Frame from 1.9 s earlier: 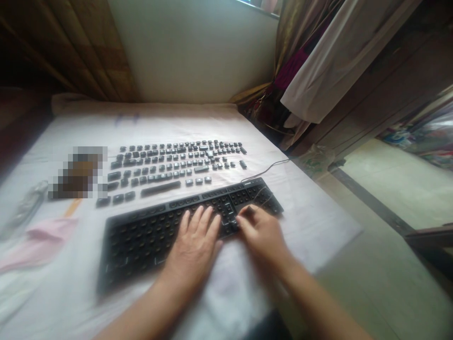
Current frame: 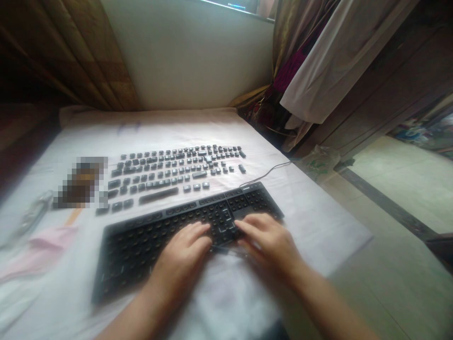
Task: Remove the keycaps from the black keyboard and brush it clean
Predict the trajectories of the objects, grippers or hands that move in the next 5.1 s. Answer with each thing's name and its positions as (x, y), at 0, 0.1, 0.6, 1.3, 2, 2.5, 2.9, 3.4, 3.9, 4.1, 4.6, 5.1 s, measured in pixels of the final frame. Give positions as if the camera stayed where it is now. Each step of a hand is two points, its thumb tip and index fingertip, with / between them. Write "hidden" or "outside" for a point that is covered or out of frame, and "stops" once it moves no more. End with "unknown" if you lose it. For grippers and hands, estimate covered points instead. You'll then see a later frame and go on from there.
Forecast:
wire keycap puller with black handle: (230, 251) (230, 251) (230, 251) (230, 251) (222, 245) (267, 231) (302, 201) (294, 196) (275, 212) (270, 218) (267, 223) (257, 221)
black keycap: (234, 230) (233, 230) (238, 223) (215, 183) stops
left hand: (203, 245)/(209, 244) (205, 245)/(209, 244) (203, 245)/(209, 244) (202, 245)/(209, 244) (205, 245)/(211, 244) (221, 213)/(219, 192) (221, 190)/(219, 186) (218, 186)/(218, 183) (220, 252)/(215, 213) (217, 250)/(213, 215) (218, 248)/(213, 216) (222, 248)/(212, 216)
right hand: (244, 236)/(234, 224) (241, 235)/(232, 227) (241, 221)/(233, 221) (217, 182)/(213, 184) (227, 244)/(222, 237) (255, 232)/(258, 242) (287, 205)/(277, 201) (278, 203)/(273, 201) (257, 221)/(257, 218) (254, 227)/(250, 225) (251, 225)/(250, 228) (246, 225)/(245, 229)

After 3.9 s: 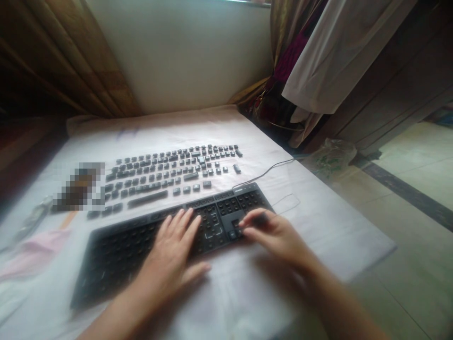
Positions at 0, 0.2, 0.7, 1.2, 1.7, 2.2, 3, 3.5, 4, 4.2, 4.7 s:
wire keycap puller with black handle: (259, 219) (254, 226) (250, 232) (238, 229) (236, 232) (237, 239) (249, 236) (210, 283) (213, 274) (210, 275) (207, 243)
black keycap: (233, 235) (233, 235) (233, 235) (233, 235) (233, 235) (233, 235) (230, 235) (206, 249) (207, 250) (204, 247) (200, 233)
left hand: (206, 260)/(201, 218) (204, 257)/(199, 220) (205, 255)/(200, 221) (208, 255)/(199, 221) (209, 256)/(200, 221) (209, 256)/(200, 220) (208, 254)/(202, 223) (197, 253)/(204, 244) (198, 259)/(205, 248) (200, 253)/(205, 249) (195, 240)/(197, 236)
right hand: (243, 229)/(245, 225) (241, 235)/(238, 231) (237, 233)/(237, 236) (231, 232)/(231, 237) (229, 234)/(230, 240) (232, 239)/(230, 239) (235, 236)/(230, 240) (201, 264)/(194, 264) (206, 258)/(200, 267) (203, 259)/(196, 267) (212, 238)/(199, 234)

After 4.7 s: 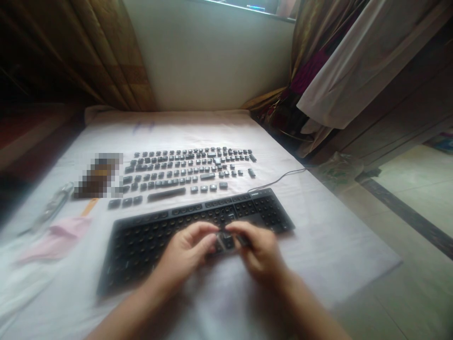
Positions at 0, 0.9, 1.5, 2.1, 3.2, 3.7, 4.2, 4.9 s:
wire keycap puller with black handle: (243, 240) (247, 226) (247, 183) (254, 177) (281, 225) (273, 227) (294, 226) (258, 255)
black keycap: (222, 231) (234, 215) (234, 184) stops
black keycap: (256, 234) (256, 234) (256, 234) (256, 234) (256, 234) (256, 234) (263, 231) (235, 252)
left hand: (222, 237)/(218, 234) (218, 230)/(213, 234) (217, 237)/(217, 242) (218, 239)/(219, 243) (218, 243)/(219, 244) (217, 248)/(223, 247) (224, 248)/(231, 228) (231, 257)/(236, 250)
right hand: (237, 237)/(226, 231) (236, 220)/(229, 210) (236, 187)/(233, 182) (241, 178)/(242, 178) (268, 231)/(264, 233) (262, 232)/(259, 237) (278, 226)/(272, 227) (244, 257)/(236, 257)

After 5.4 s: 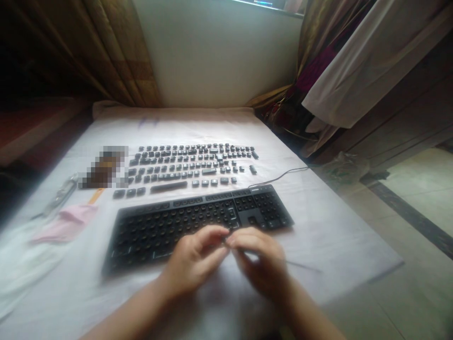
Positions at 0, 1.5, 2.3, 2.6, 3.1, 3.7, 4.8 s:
wire keycap puller with black handle: (248, 252) (260, 202) (250, 177) (250, 177) (277, 174) (293, 204) (294, 202)
black keyboard: (200, 227) (200, 227) (200, 227) (200, 227) (200, 227) (200, 227) (190, 228)
black keycap: (226, 239) (245, 197) (242, 180) stops
left hand: (226, 251)/(228, 237) (220, 236)/(221, 223) (220, 236)/(223, 231) (221, 236)/(224, 233) (219, 237)/(222, 234) (222, 256)/(232, 252) (198, 249)/(208, 249)
right hand: (234, 244)/(228, 251) (247, 202)/(242, 194) (243, 182)/(239, 177) (242, 182)/(240, 178) (265, 170)/(260, 178) (281, 202)/(273, 203) (283, 199)/(280, 210)

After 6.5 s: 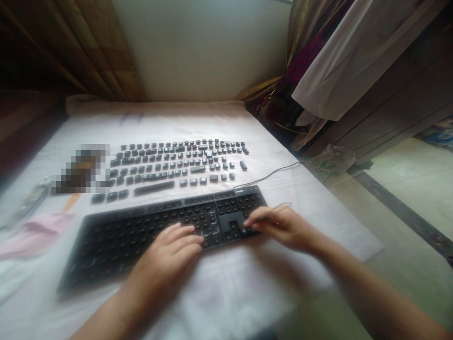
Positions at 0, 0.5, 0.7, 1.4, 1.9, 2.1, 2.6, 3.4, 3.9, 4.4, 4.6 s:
wire keycap puller with black handle: (265, 220) (254, 227) (254, 223) (261, 236) (259, 225) (271, 222) (274, 216) (280, 208) (268, 231) (253, 236) (250, 235)
black keycap: (244, 230) (244, 230) (244, 230) (244, 230) (244, 230) (246, 229) (233, 249) (235, 245) (228, 226) stops
left hand: (189, 252)/(199, 252) (191, 251)/(199, 251) (191, 252)/(199, 252) (192, 252)/(199, 252) (192, 252)/(200, 251) (192, 251)/(200, 251) (194, 251)/(200, 249) (235, 246)/(237, 247) (228, 229)/(226, 229) stops
right hand: (253, 222)/(245, 226) (244, 228)/(241, 235) (246, 228)/(242, 232) (254, 236)/(245, 235) (253, 229)/(247, 232) (260, 224)/(256, 223) (261, 217)/(259, 217) (273, 208)/(269, 203) (246, 228)/(243, 222) (231, 234)/(225, 227) (229, 232)/(225, 225)

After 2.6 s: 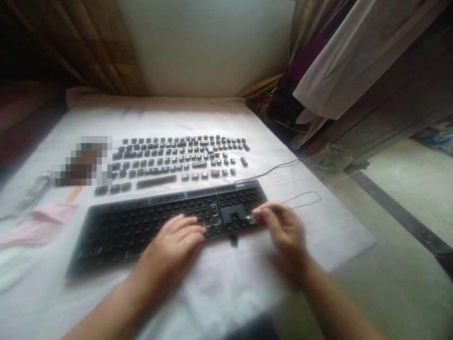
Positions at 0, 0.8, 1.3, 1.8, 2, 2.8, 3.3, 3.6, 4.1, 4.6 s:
wire keycap puller with black handle: (275, 209) (280, 202) (269, 223) (254, 227) (251, 226) (250, 170) (249, 170) (249, 171) (275, 163) (294, 179)
black keycap: (234, 241) (236, 237) (230, 218) (228, 220) (227, 218) (241, 171) stops
left hand: (196, 242)/(202, 241) (236, 238)/(238, 239) (230, 220)/(227, 222) (233, 224)/(227, 220) (230, 223)/(228, 219) (217, 223)/(223, 216) (216, 222)/(221, 222) (216, 222)/(221, 226) stops
right hand: (262, 210)/(259, 210) (273, 202)/(270, 197) (248, 220)/(245, 214) (233, 225)/(228, 218) (231, 223)/(227, 216) (242, 171)/(238, 169) (240, 173)/(237, 171) (240, 173)/(237, 172) (261, 159)/(254, 165) (304, 158)/(280, 175)

